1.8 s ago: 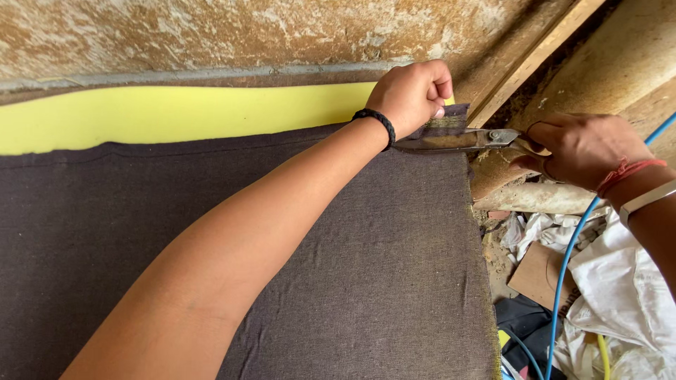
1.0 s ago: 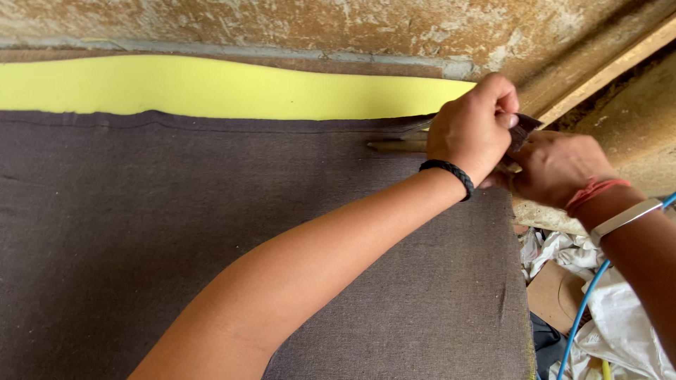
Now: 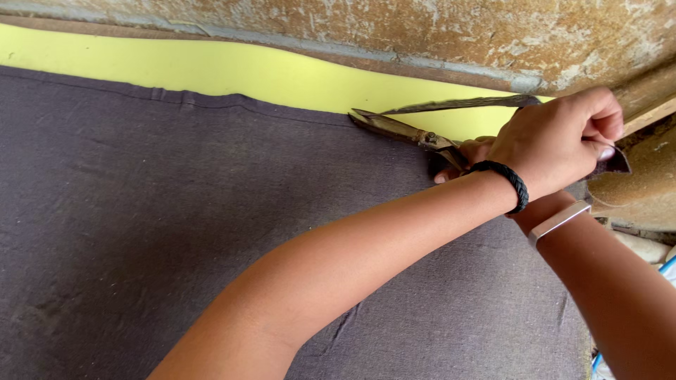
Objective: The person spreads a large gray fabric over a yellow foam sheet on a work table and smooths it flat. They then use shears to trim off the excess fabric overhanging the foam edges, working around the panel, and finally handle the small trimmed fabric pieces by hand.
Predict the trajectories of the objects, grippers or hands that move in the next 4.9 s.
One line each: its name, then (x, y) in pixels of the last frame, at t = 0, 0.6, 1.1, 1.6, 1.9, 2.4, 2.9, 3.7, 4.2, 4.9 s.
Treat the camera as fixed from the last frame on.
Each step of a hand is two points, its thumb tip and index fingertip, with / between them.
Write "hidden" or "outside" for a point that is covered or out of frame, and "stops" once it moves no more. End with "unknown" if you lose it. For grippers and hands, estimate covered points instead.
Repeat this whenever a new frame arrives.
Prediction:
large metal shears: (428, 139) (461, 312) outside outside outside outside outside outside outside outside
short gray fabric strip: (512, 101) (265, 174) outside hidden hidden hidden hidden hidden hidden hidden
left hand: (610, 146)/(609, 135) (253, 224)/(254, 215) outside outside outside outside outside outside outside outside
right hand: (454, 166)/(470, 174) (445, 345)/(461, 367) outside outside outside outside outside outside outside outside

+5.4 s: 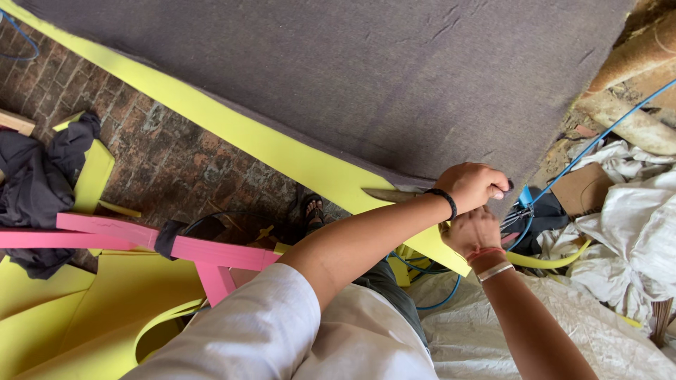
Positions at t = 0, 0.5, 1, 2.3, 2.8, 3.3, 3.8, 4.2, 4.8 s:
large metal shears: (420, 197) (401, 174) (399, 182) (321, 138) (285, 123) (282, 121) (276, 121) (251, 108) (213, 85)
long gray fabric strip: (505, 188) (435, 164) (408, 163) (384, 141) (359, 130) (336, 103) (314, 98) (309, 95) (286, 88)
left hand: (499, 192)/(503, 189) (518, 176)/(524, 165) (324, 143)/(325, 139) (340, 119)/(343, 114) (340, 118)/(347, 112) (201, 86)/(205, 86) (216, 82)/(221, 80) (217, 82)/(221, 78) (214, 67)/(219, 62)
right hand: (443, 218)/(460, 212) (412, 189)/(429, 183) (401, 202)/(419, 185) (320, 155)/(339, 141) (298, 142)/(315, 117) (281, 142)/(304, 128) (272, 134)/(295, 123) (246, 124)/(267, 113) (210, 98)/(233, 91)

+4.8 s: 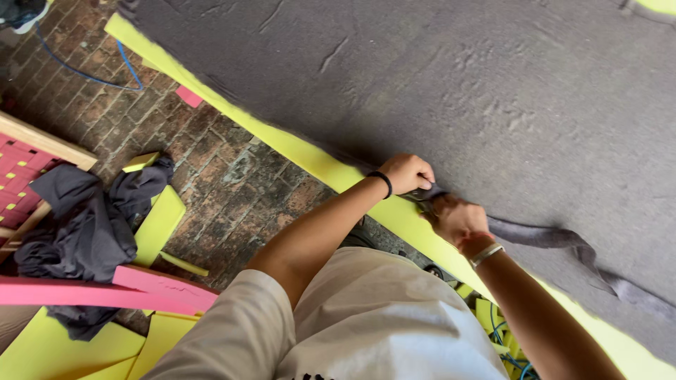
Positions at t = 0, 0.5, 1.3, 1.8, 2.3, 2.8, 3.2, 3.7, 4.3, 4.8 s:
large metal shears: (418, 199) (378, 174) (355, 155) (369, 163) (375, 177) (368, 160) (347, 139) (306, 132) (280, 103) (252, 98)
long gray fabric strip: (549, 237) (512, 224) (439, 178) (382, 139) (401, 153) (414, 151) (409, 143) (402, 138) (369, 126) (346, 108)
left hand: (430, 186)/(433, 180) (443, 183)/(447, 179) (355, 142)/(359, 118) (269, 118)/(267, 118) (287, 104)/(292, 107) (330, 134)/(329, 133) (328, 118)/(326, 119) (323, 106)/(322, 108) (321, 89)/(322, 91) (321, 96)/(324, 98)
right hand: (420, 216)/(437, 208) (397, 206)/(413, 190) (360, 171)/(377, 167) (367, 178)/(383, 173) (371, 194)/(390, 191) (363, 177)/(385, 168) (348, 157)/(368, 154) (310, 140)/(329, 124) (303, 123)/(313, 115) (309, 82)/(299, 70)

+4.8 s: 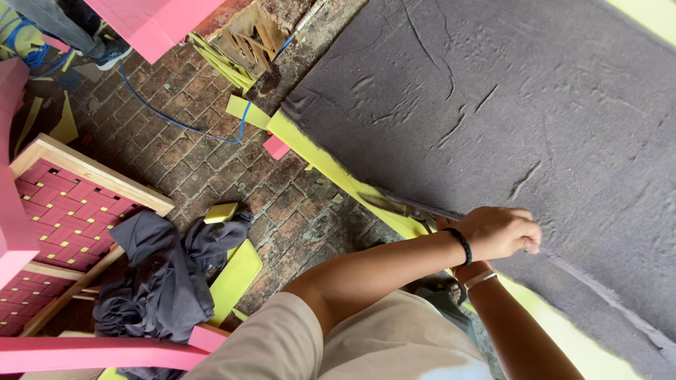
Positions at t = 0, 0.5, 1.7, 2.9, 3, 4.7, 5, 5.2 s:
large metal shears: (414, 214) (418, 215) (412, 229) (309, 181) (260, 169) outside outside outside
long gray fabric strip: (576, 272) (518, 255) (417, 220) (184, 176) (207, 196) (151, 72) (153, 74) (144, 37)
left hand: (531, 245)/(530, 245) (387, 193)/(384, 179) (192, 105)/(199, 115) (26, 185)/(11, 177) (134, 179)/(129, 162) (141, 77)/(147, 84) (155, 62)/(163, 71) (142, 40)/(153, 41)
right hand: (489, 210)/(485, 200) (418, 235)/(436, 227) (389, 243)/(394, 263) (310, 207)/(319, 227) (266, 195)/(279, 213) outside outside (126, 25)/(133, 33)

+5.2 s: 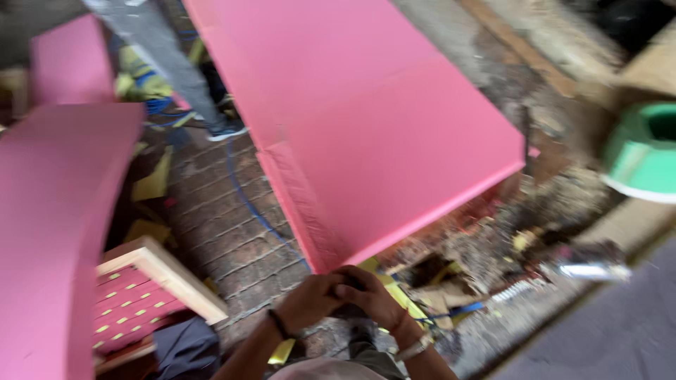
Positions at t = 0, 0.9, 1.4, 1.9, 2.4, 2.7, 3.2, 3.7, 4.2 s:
long gray fabric strip: (346, 296) (259, 309) (295, 376) outside outside outside outside outside outside
left hand: (343, 298)/(348, 291) (190, 300)/(192, 309) (154, 267)/(152, 274) (109, 295)/(121, 301) outside (285, 372)/(296, 374) outside (324, 375)/(330, 372) outside/(336, 378)
right hand: (339, 293)/(333, 281) (339, 329)/(339, 345) outside outside outside outside outside outside outside

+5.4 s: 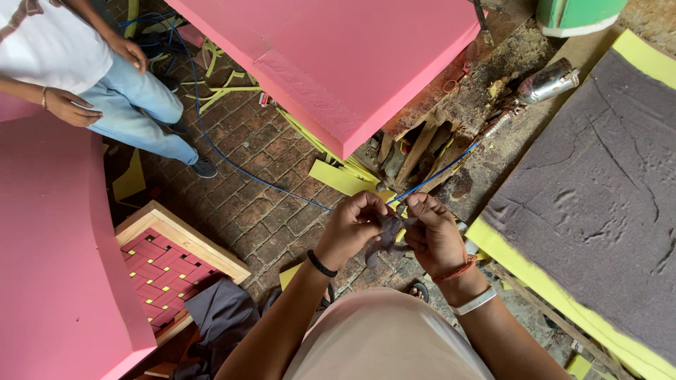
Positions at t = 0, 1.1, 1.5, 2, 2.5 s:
long gray fabric strip: (388, 230) (465, 257) (480, 258) (432, 229) (396, 229)
left hand: (388, 223)/(386, 210) (457, 251)/(488, 226) (460, 247)/(461, 250) (431, 237)/(426, 234) (380, 234)/(376, 231)
right hand: (414, 199)/(411, 203) (459, 245)/(451, 246) (475, 265)/(471, 262) (436, 234)/(433, 239) (386, 237)/(388, 233)

